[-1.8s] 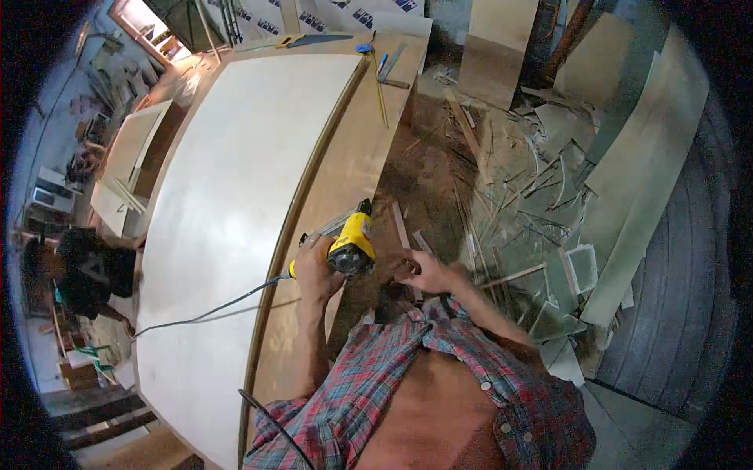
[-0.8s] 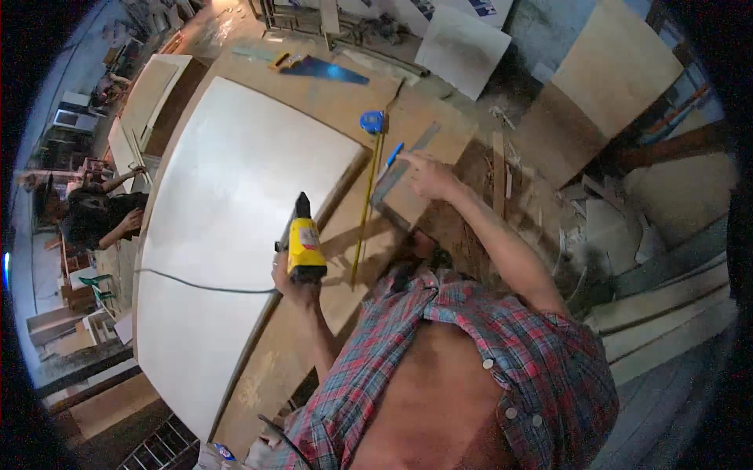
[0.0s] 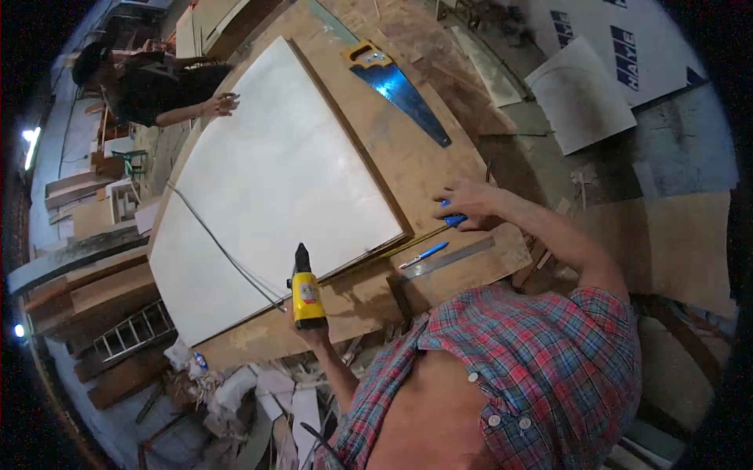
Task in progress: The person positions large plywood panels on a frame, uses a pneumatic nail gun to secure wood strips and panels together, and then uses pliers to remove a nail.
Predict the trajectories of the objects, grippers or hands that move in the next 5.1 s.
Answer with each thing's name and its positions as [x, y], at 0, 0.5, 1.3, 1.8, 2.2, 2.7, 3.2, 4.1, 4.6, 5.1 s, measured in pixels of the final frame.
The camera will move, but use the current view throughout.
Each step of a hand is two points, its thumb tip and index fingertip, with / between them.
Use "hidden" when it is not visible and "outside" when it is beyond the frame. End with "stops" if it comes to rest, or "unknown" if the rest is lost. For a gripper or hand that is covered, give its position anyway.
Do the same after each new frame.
yellow pneumatic nail gun: [306, 294] [327, 267] [296, 289] [337, 278] [317, 285] [319, 286] [412, 240] [478, 256] [454, 266] [453, 262]
blue tape measure: [453, 214] [456, 234] [500, 318] [488, 304] [460, 281] [442, 270] [510, 237] [515, 248] [518, 255] [518, 255]
left hand: [315, 296]/[307, 297] [334, 270]/[323, 270] [309, 294]/[294, 292] [342, 285]/[330, 281] [329, 291]/[317, 292] [325, 291]/[317, 292] [413, 255]/[405, 244] [445, 261]/[459, 238] [428, 229]/[433, 200] [431, 228]/[432, 210]
right hand: [461, 223]/[437, 211] [453, 239]/[440, 227] [486, 316]/[484, 315] [476, 304]/[476, 294] [452, 288]/[453, 268] [434, 277]/[434, 258] [476, 249]/[478, 233] [468, 275]/[476, 249] [448, 286]/[449, 260] [447, 280]/[446, 260]

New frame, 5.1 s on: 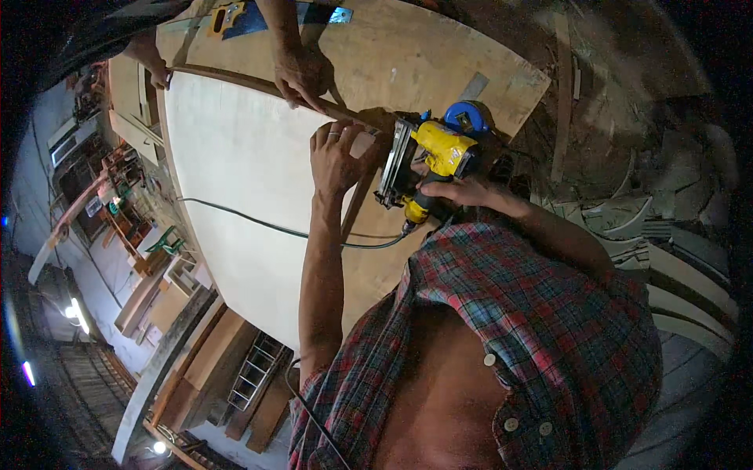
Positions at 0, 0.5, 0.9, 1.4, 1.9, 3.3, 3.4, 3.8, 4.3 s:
yellow pneumatic nail gun: [429, 160] [425, 160] [427, 162] [426, 176] stops
large white plywood panel: [245, 192] [245, 192] [245, 192] [263, 187] [246, 199] [259, 263] [260, 256] [253, 241] [264, 229]
left hand: [373, 143]/[361, 126] [376, 144]/[367, 128] [363, 164]/[338, 149] [325, 265]/[332, 272] [331, 259]/[341, 262] [326, 255]/[334, 250] [326, 254]/[334, 252] [323, 258]/[331, 260] [327, 254]/[336, 256]
right hand: [427, 187]/[417, 164] [421, 185]/[423, 177] [431, 204]/[437, 203] [407, 204]/[402, 188] [394, 150]/[368, 118] [370, 121]/[375, 103] [366, 122]/[371, 105] [368, 125]/[373, 108] [368, 126]/[372, 112]

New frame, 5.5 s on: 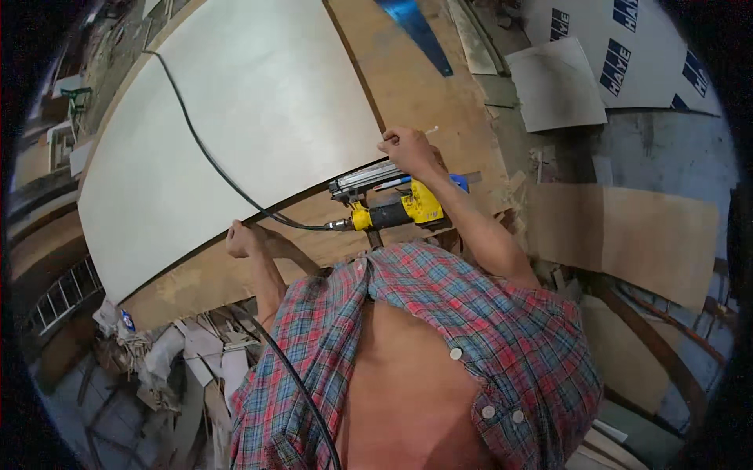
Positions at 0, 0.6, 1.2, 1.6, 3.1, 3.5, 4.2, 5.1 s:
yellow pneumatic nail gun: [388, 203] [388, 203] [388, 203] [388, 203] [388, 203] [404, 194] [395, 211] [539, 160]
large white plywood panel: [218, 135] [215, 105] stops
left hand: [236, 215]/[242, 220] [293, 174]/[277, 156] [375, 158]/[382, 141] [383, 157]/[383, 136] [373, 111]/[364, 90] [385, 98]/[364, 68] [375, 98]/[364, 69] [297, 111]/[275, 72]
right hand: [382, 143]/[387, 136] [417, 130]/[413, 127] [449, 145]/[445, 140] [463, 131]/[458, 126] [429, 232]/[424, 232] [408, 207]/[406, 202] [394, 227]/[392, 218] [552, 191]/[564, 127]

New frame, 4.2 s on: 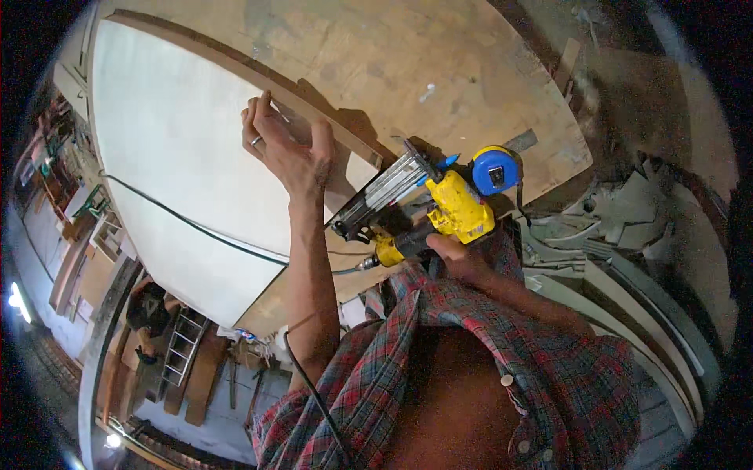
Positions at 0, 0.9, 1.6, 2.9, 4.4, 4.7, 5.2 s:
yellow pneumatic nail gun: [426, 214] [533, 427] [359, 351] [299, 248] [298, 242] [302, 245] [295, 245]
left hand: [315, 120]/[270, 94] [232, 273]/[179, 258] [302, 243]/[288, 259] [303, 257]/[310, 255] [308, 256]/[316, 253] unknown
right hand: [429, 244]/[423, 232] [535, 452]/[613, 423] [351, 375]/[277, 323] [307, 257]/[300, 254] [304, 248]/[296, 248] [309, 252]/[299, 252] [302, 249]/[295, 251]

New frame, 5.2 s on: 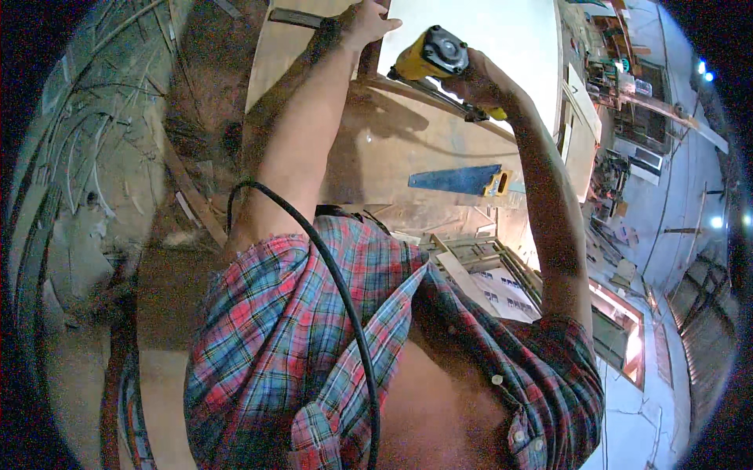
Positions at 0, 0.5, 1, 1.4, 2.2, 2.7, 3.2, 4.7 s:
yellow pneumatic nail gun: [433, 63] [453, 72] [499, 122] [512, 223] [535, 238] [517, 267] [512, 249] [561, 181]
large white plywood panel: [488, 21] [488, 21] [488, 21] [488, 21] [488, 21] [488, 21] [488, 21] [487, 67]
left hand: [398, 21]/[378, 10] [397, 26]/[375, 8] [397, 82]/[384, 47] [379, 79]/[366, 53] [368, 78]/[350, 55] [535, 157]/[547, 147] [538, 153]/[545, 145] [543, 159]/[534, 149]
right hand: [437, 81]/[436, 63] [455, 87]/[452, 74] [498, 136]/[500, 128] [514, 239]/[519, 227] [533, 250]/[539, 242] [512, 270]/[517, 267] [511, 253]/[511, 252] [561, 188]/[563, 172]

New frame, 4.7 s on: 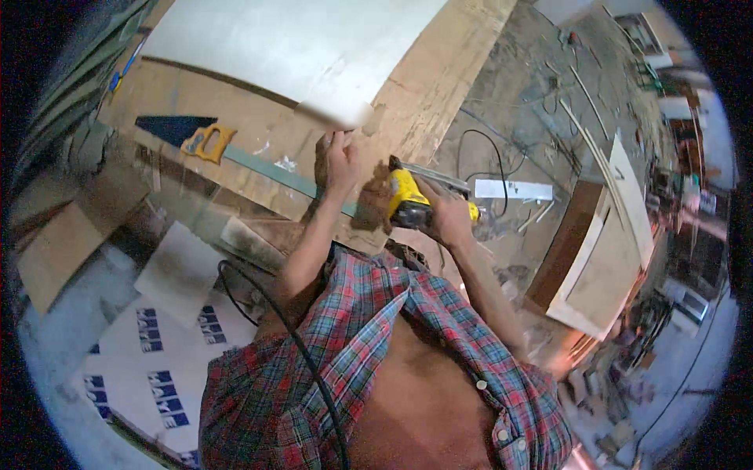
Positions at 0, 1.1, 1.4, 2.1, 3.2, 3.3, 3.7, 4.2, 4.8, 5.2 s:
yellow pneumatic nail gun: [416, 197] [374, 172] [375, 171] [380, 175] stops
large white plywood panel: [306, 29] outside outside outside outside [354, 0] [321, 25] outside outside outside
left hand: [356, 137]/[337, 118] [353, 133]/[344, 128] [354, 131]/[346, 123] [346, 125]/[348, 120] [334, 114]/[335, 129] [333, 116]/[334, 130] [331, 117]/[330, 132] [337, 113]/[336, 129] [179, 243]/[184, 238] [157, 278]/[158, 273]
right hand: [420, 215]/[418, 175] [375, 192]/[371, 153] [376, 193]/[371, 153] [374, 141]/[377, 128] [386, 88]/[381, 90] [385, 95]/[379, 93] [374, 102]/[376, 98] [376, 104]/[377, 93] [388, 95]/[395, 89] [391, 97]/[396, 98]

